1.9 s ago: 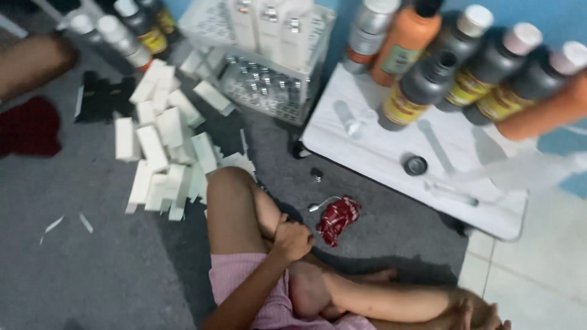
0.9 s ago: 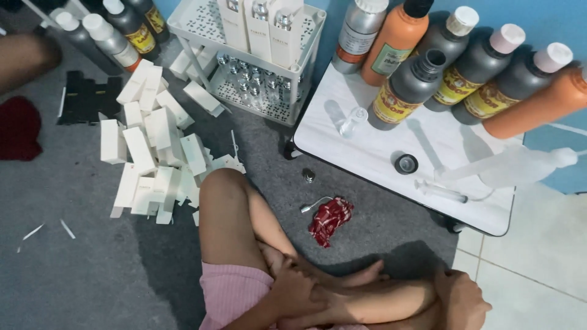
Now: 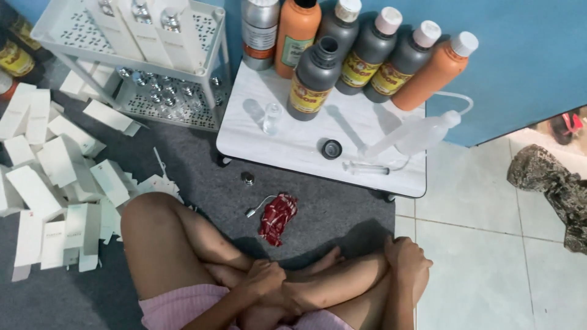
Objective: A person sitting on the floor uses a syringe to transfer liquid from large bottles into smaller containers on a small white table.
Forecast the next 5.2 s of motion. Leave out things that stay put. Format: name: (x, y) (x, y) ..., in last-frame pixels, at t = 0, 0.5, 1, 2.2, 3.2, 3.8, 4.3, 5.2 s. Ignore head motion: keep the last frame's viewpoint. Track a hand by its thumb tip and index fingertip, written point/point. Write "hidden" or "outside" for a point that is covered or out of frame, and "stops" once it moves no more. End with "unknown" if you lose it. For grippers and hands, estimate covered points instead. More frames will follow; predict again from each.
left hand: (290, 302)/(274, 283) (292, 317)/(277, 291) (302, 283)/(291, 259) (313, 241)/(318, 227) stops
right hand: (390, 238)/(395, 248) (385, 235)/(395, 247) (383, 234)/(395, 247) (329, 164)/(331, 161) (317, 160)/(322, 153) (315, 158)/(323, 144) (316, 159)/(326, 146) (316, 154)/(327, 145)

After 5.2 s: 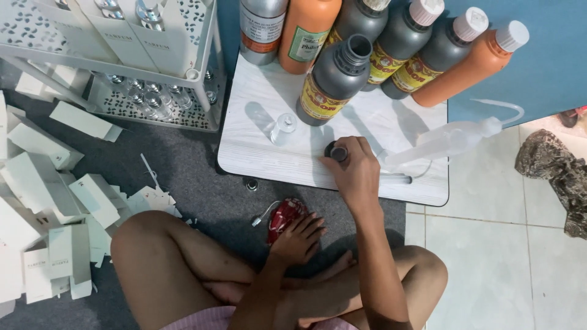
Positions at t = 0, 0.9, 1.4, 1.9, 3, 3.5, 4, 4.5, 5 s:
small clear funnel: (456, 141) (456, 141) (456, 141) (456, 141) (456, 141) (461, 127) (313, 109) (285, 118) (285, 118)
translucent inner bottle plug: (338, 153) (340, 150) (362, 34) hidden (356, 38) stops
right hand: (324, 158)/(337, 148) (330, 148)/(333, 143) (370, 19)/(372, 18) (328, 46)/(347, 16) (443, 113)/(468, 95) (451, 137)/(462, 132) (313, 117)/(316, 117) (283, 134)/(293, 108) (402, 149)/(418, 144)

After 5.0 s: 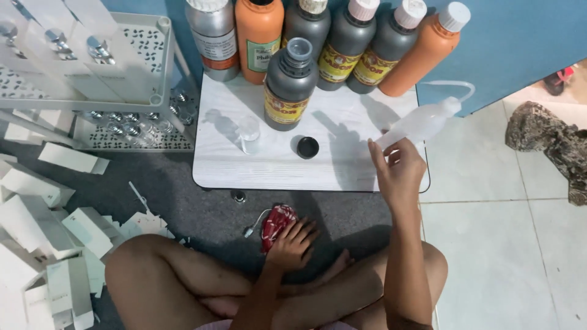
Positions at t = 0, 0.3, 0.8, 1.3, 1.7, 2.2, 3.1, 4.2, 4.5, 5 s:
translucent plastic measuring cylinder: (393, 139) (430, 168) (442, 213) (459, 211) (452, 218) (457, 217) (450, 206) (454, 204) (451, 200) (455, 209)
right hand: (372, 143)/(387, 137) (407, 171)/(412, 163) (418, 220)/(427, 201) (434, 217)/(443, 199) (431, 225)/(440, 210) (437, 218)/(450, 199) (432, 217)/(443, 200) (435, 213)/(446, 195) (435, 213)/(449, 193) (441, 217)/(454, 199)

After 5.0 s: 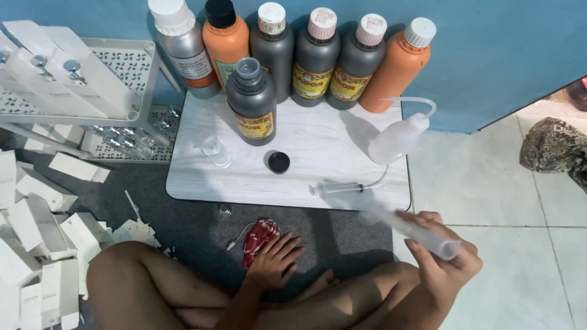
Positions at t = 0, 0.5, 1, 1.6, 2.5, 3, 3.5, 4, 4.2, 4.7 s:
translucent plastic measuring cylinder: (413, 231) (409, 229) (416, 238) (422, 237) (409, 253) (405, 248) (403, 251) (400, 252) (397, 234) (396, 232)
right hand: (406, 240)/(420, 221) (408, 238)/(421, 223) (415, 246)/(429, 226) (418, 243)/(431, 224) (421, 245)/(431, 225) (413, 242)/(427, 221) (410, 243)/(424, 220) (410, 244)/(424, 221) (404, 249)/(416, 225) (407, 250)/(419, 227)

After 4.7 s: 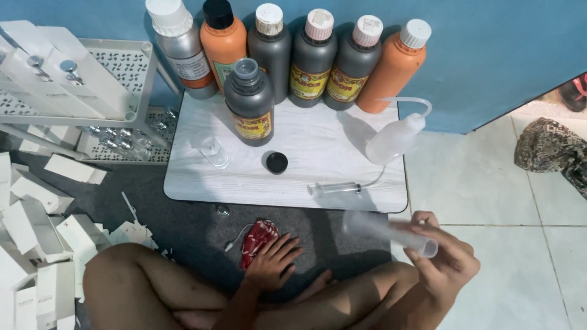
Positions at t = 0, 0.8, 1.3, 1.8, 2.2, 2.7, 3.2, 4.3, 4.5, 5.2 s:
translucent plastic measuring cylinder: (393, 234) (392, 258) (394, 252) (398, 238) (409, 232) (414, 248) (404, 225) (394, 243) (398, 227) (402, 220)
right hand: (404, 251)/(415, 228) (406, 255)/(417, 233) (412, 255)/(424, 240) (413, 250)/(423, 232) (414, 245)/(424, 230) (417, 241)/(427, 230) (415, 232)/(428, 218) (402, 242)/(410, 219) (404, 241)/(408, 223) (401, 242)/(411, 217)

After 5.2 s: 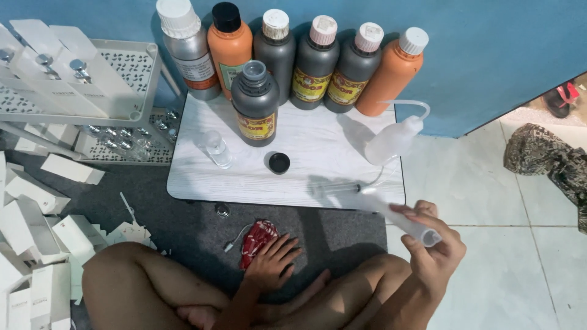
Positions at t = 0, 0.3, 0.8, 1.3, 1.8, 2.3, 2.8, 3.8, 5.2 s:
translucent plastic measuring cylinder: (399, 218) (399, 220) (398, 214) (403, 218) (405, 216) (392, 215) (371, 238) (362, 253) (326, 150)
left hand: (294, 268)/(299, 249) (294, 267)/(300, 249) (294, 267)/(299, 248) (294, 266)/(300, 247) (293, 265)/(300, 247) (294, 265)/(298, 248) (293, 266)/(293, 250) (275, 254)/(276, 248) (248, 237)/(249, 228)
right hand: (398, 240)/(407, 215) (401, 238)/(406, 214) (397, 230)/(405, 211) (409, 237)/(411, 217) (411, 237)/(415, 218) (394, 233)/(406, 220) (380, 237)/(389, 220) (380, 214)/(384, 199) (323, 159)/(323, 141)

